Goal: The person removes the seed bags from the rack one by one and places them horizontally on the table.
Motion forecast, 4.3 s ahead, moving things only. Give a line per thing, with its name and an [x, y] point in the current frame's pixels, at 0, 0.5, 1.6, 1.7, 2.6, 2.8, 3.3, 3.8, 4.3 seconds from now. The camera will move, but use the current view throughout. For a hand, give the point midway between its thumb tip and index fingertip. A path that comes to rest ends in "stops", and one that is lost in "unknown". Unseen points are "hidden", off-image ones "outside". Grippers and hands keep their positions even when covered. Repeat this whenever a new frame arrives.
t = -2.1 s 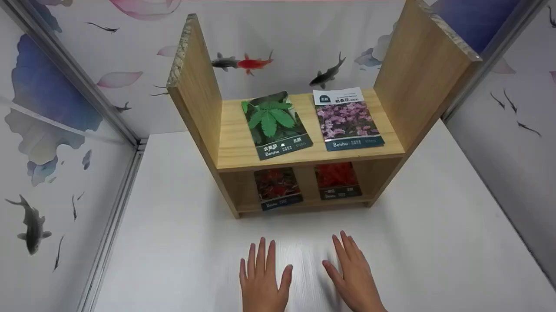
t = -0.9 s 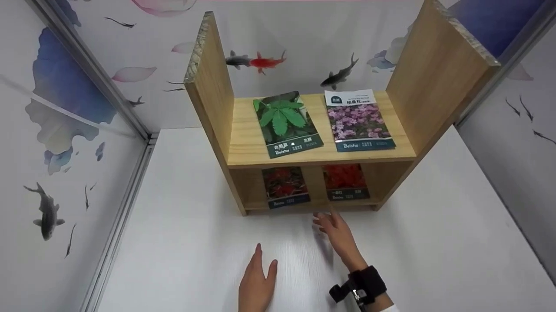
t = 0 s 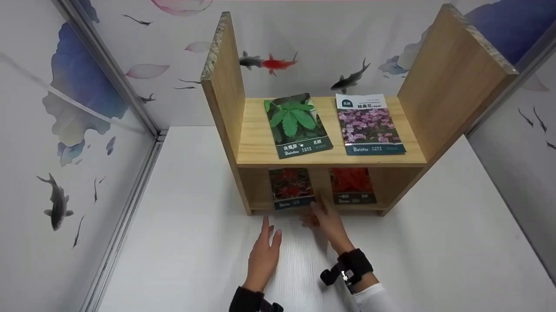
red-flower seed bag with white header: [291, 184] [291, 184] [290, 184] [289, 184] [290, 188] [289, 192] [290, 201] [289, 217] [287, 229]
left hand: [277, 224] [275, 209] [276, 195] [277, 196] [276, 200] [277, 204] [276, 214] [273, 230] [271, 242]
right hand: [321, 197] [321, 195] [315, 192] [315, 193] [313, 200] [313, 203] [314, 215] [312, 230] [310, 238]

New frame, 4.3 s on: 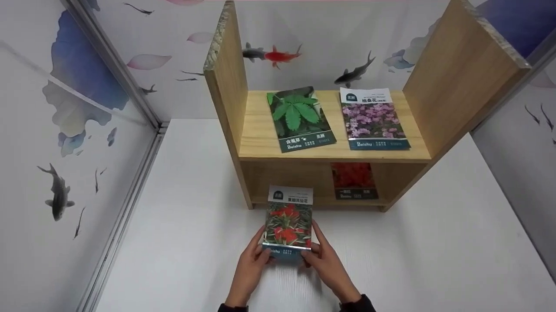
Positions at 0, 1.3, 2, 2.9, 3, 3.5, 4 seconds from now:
red-flower seed bag with white header: [288, 223] [263, 242] [249, 241] stops
left hand: [271, 236] [247, 256] [236, 254] [232, 256] [232, 256] [232, 255] [235, 252]
right hand: [311, 233] [285, 253] [271, 251] [265, 251] stops

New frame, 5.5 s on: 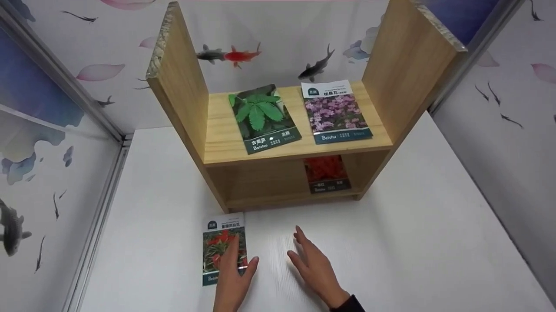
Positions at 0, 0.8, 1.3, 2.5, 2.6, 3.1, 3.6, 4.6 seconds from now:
left hand: [253, 245] [266, 239] [274, 227] [308, 207] [308, 206] [311, 199] [313, 191] [315, 182]
right hand: [297, 240] [335, 231] [356, 218] [357, 194] [355, 193] [355, 186] [354, 181] [349, 177]

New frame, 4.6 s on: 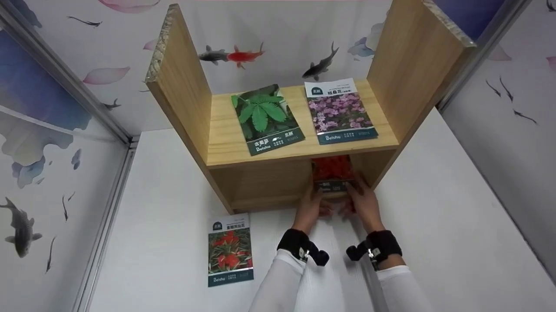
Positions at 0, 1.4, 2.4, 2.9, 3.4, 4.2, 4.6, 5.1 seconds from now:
glossy scarlet-flower seed bag: [333, 171] [333, 175] [328, 184] [316, 191] [303, 204] [294, 221] [290, 231] [286, 236]
left hand: [320, 183] [321, 186] [313, 199] [299, 211] [289, 223] [278, 240] [276, 250] [274, 257]
right hand: [355, 177] [352, 184] [347, 197] [337, 205] [327, 214] [318, 231] [314, 239] [309, 245]

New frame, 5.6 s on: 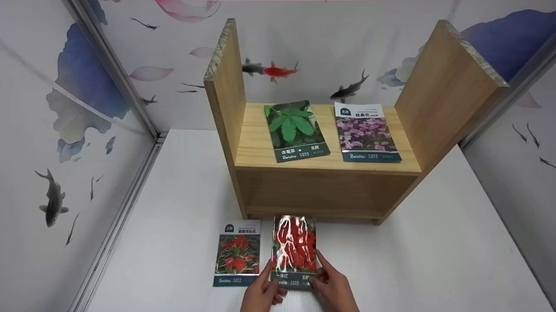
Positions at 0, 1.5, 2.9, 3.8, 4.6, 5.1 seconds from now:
left hand: [279, 270] [279, 271] [278, 272] [279, 269] [297, 254] [304, 239]
right hand: [315, 263] [311, 265] [310, 267] [316, 259] [342, 245] [358, 239]

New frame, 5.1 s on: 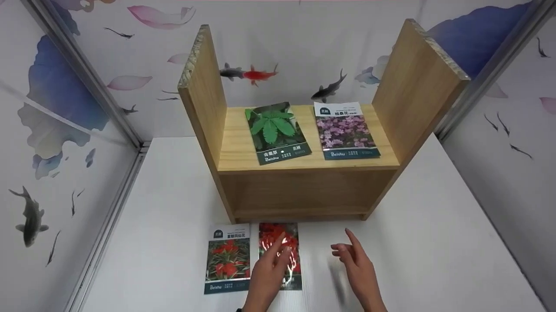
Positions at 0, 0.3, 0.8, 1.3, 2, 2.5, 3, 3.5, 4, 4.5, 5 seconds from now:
pink-flower seed bag: [345, 131] [345, 131] [345, 131] [345, 131] [345, 131] [345, 131] [345, 131] [345, 131] [345, 133] [348, 139] [350, 141]
left hand: [292, 239] [297, 231] [304, 217] [312, 199] [322, 173] [327, 162] [330, 153] [331, 151] [330, 152] [332, 156] [331, 159]
right hand: [345, 235] [355, 228] [371, 212] [383, 188] [389, 169] [388, 159] [383, 152] [378, 149] [379, 151] [382, 154] [384, 158]

